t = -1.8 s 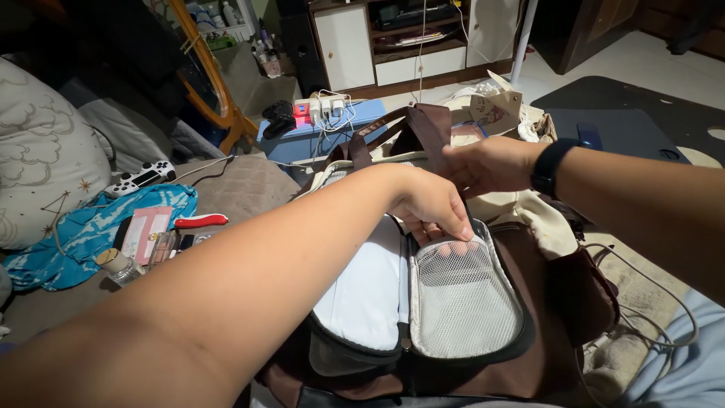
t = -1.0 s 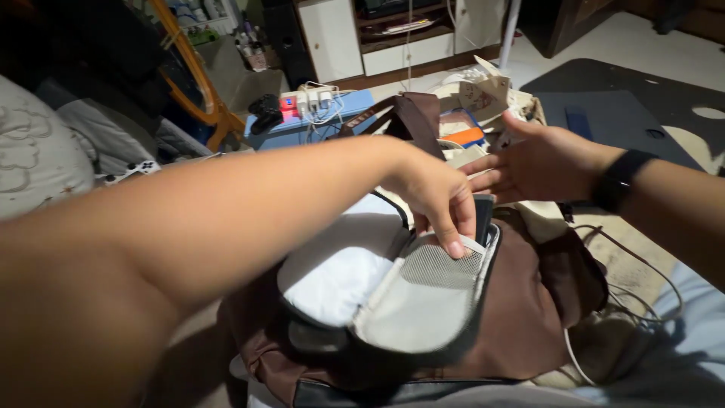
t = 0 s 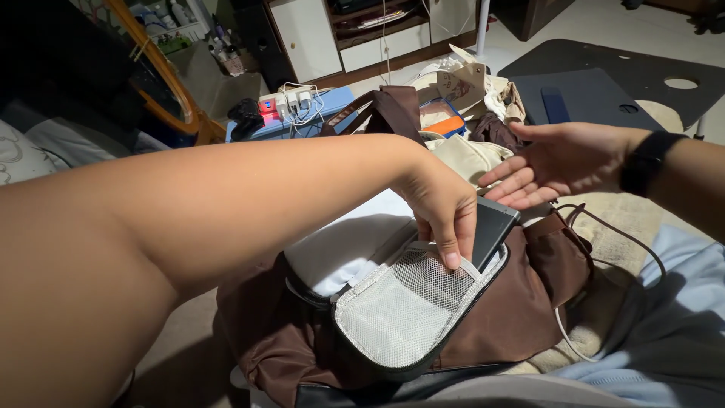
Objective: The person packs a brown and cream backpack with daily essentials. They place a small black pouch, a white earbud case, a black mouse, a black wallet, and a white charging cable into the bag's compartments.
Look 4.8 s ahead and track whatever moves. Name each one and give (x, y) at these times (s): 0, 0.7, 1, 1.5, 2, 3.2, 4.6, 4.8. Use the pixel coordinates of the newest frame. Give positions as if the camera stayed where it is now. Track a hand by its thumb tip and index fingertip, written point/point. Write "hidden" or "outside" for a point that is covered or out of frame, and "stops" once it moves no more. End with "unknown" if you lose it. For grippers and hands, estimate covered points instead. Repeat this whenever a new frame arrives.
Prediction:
black zip pouch with pale lining and mesh pocket: (387, 283) (385, 284) (386, 285) (387, 286) (391, 285) (397, 266) (414, 256) (411, 259)
dark flat power bank: (478, 238) (463, 254) (444, 271) (416, 299) (413, 304) (454, 261) stops
left hand: (458, 268)/(465, 272) (454, 265)/(460, 268) (453, 268)/(458, 271) (452, 268)/(458, 270) (456, 266)/(463, 263) (345, 204)/(344, 197) (335, 250)/(298, 226) (310, 185)/(323, 189)
right hand: (513, 125)/(483, 179) (499, 134)/(475, 192) (502, 143)/(473, 195) (497, 155)/(459, 214) (492, 149)/(451, 208) (530, 262)/(501, 286) (492, 184)/(485, 184) (520, 118)/(486, 135)

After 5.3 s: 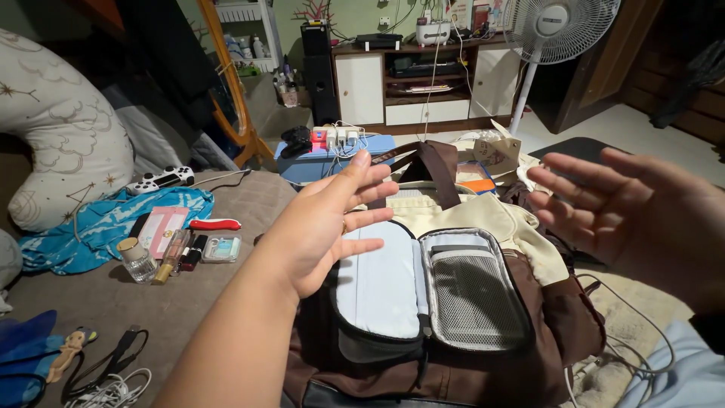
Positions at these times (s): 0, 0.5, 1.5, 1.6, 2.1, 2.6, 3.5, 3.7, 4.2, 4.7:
white cable: (108, 391) (108, 391) (108, 391) (111, 384) (127, 357) outside (337, 143) (435, 142) (452, 162) (475, 179)
left hand: (359, 155)/(385, 174) (155, 200)/(206, 201) (129, 339)/(145, 321) (178, 361)/(167, 330) (133, 352)/(121, 334) outside/(0, 228) (335, 78)/(354, 110) (424, 82)/(450, 110) (421, 119)/(452, 134) (441, 142)/(469, 145)
right hand: (603, 150)/(547, 162) (422, 148)/(388, 159) (335, 241)/(309, 242) (341, 243)/(312, 240) (334, 247)/(305, 242) (341, 210)/(305, 207) (501, 109)/(451, 104) (582, 109)/(526, 100) (527, 164)/(482, 173) (506, 139)/(457, 157)

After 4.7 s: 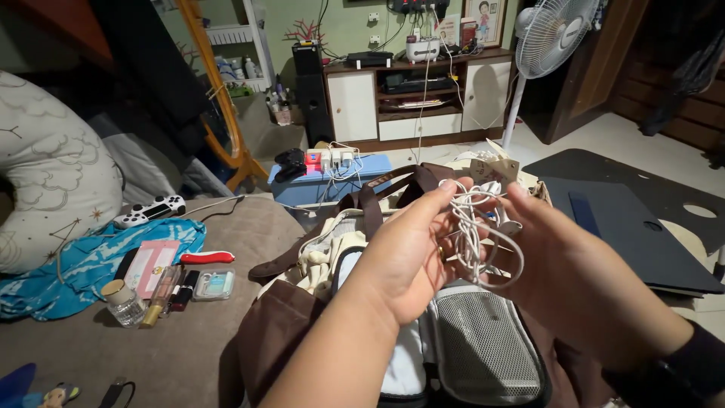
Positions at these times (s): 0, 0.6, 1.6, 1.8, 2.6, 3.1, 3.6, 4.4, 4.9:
white cable: (481, 230) (459, 249) (473, 258) (473, 259) (423, 238) (425, 233) (384, 225) (366, 241) (366, 254)
left hand: (443, 185)/(472, 186) (437, 197)/(469, 200) (456, 208)/(478, 216) (456, 208)/(476, 219) (418, 232)/(421, 214) (353, 218)/(359, 208) (245, 213)/(253, 204) (250, 217)/(259, 208) (281, 195)/(293, 187)
right hand: (511, 185)/(460, 199) (507, 247)/(507, 183) (503, 250)/(496, 231) (504, 249)/(497, 232) (533, 239)/(534, 229) (579, 243)/(579, 228) (666, 218)/(662, 210) (635, 227)/(636, 215) (573, 223)/(574, 212)

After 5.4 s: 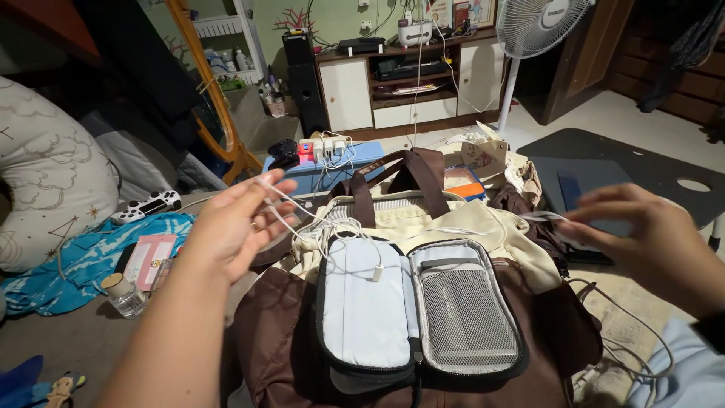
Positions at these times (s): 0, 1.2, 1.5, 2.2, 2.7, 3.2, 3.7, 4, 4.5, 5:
white cable: (346, 232) (340, 254) (342, 255) (407, 261) (424, 255) (420, 257) (405, 258) (419, 251) (446, 241) (449, 239)
left hand: (261, 181)/(277, 175) (267, 216)/(284, 212) (266, 222)/(283, 217) (395, 252)/(398, 220) (410, 279)/(422, 277) (430, 252)/(426, 242) (435, 235)/(433, 225) (421, 229)/(418, 217) (256, 196)/(255, 182) (258, 194)/(254, 184)
right hand: (561, 235)/(572, 226) (411, 286)/(404, 267) (413, 282)/(411, 269) (431, 254)/(435, 243) (438, 262)/(437, 255) (442, 243)/(440, 244) (446, 242)/(449, 249) (459, 235)/(465, 241) (554, 196)/(562, 201) (566, 205)/(577, 212)

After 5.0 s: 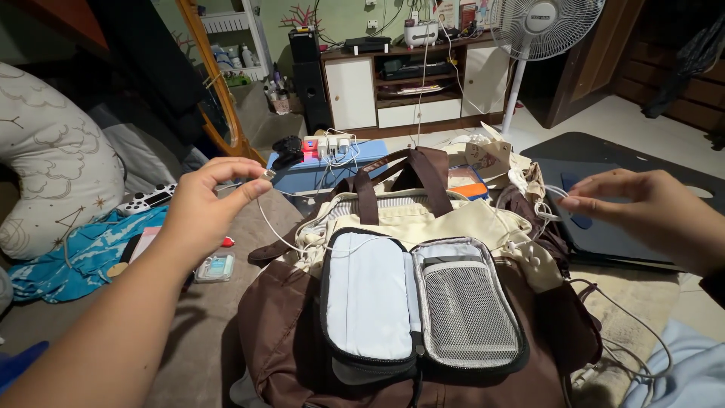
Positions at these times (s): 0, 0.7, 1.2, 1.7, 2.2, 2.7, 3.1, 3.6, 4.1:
white cable: (453, 236) (384, 240) (354, 203) (405, 272) (337, 257) (394, 198) (485, 209) (482, 209) (478, 204)
left hand: (267, 187)/(263, 178) (319, 157)/(315, 145) (299, 94)/(298, 78) (271, 175)/(272, 171) (296, 190)/(292, 177) (268, 196)/(258, 183) (237, 216)/(228, 206) (227, 207)/(217, 194) (245, 202)/(236, 192)
right hand: (569, 206)/(581, 212) (391, 204)/(388, 175) (359, 229)/(364, 226) (479, 225)/(478, 211) (362, 260)/(372, 226) (471, 195)/(473, 195) (642, 205)/(647, 208) (627, 192)/(636, 196) (619, 190)/(631, 193)

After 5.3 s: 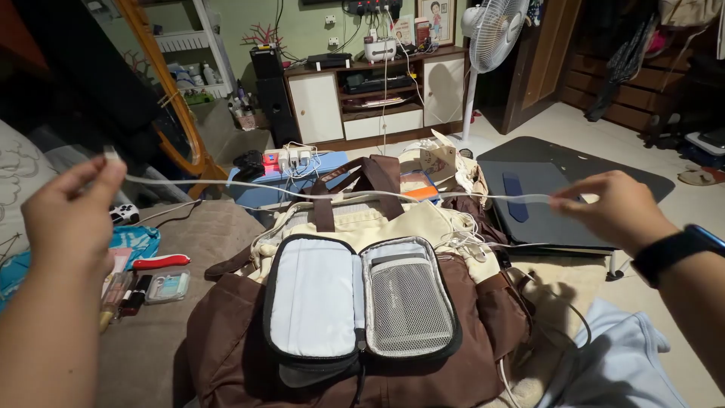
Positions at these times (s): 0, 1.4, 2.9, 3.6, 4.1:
white cable: (408, 197) (409, 206) (360, 186) (344, 195) (384, 162)
left hand: (123, 163)/(112, 158) (263, 113)/(355, 175) (321, 81)/(373, 67) (277, 40)/(321, 29) (366, 144)/(419, 143)
right hand: (551, 208)/(556, 199) (367, 180)/(363, 191) (395, 122)/(331, 177) (402, 146)/(319, 239) outside/(325, 84)

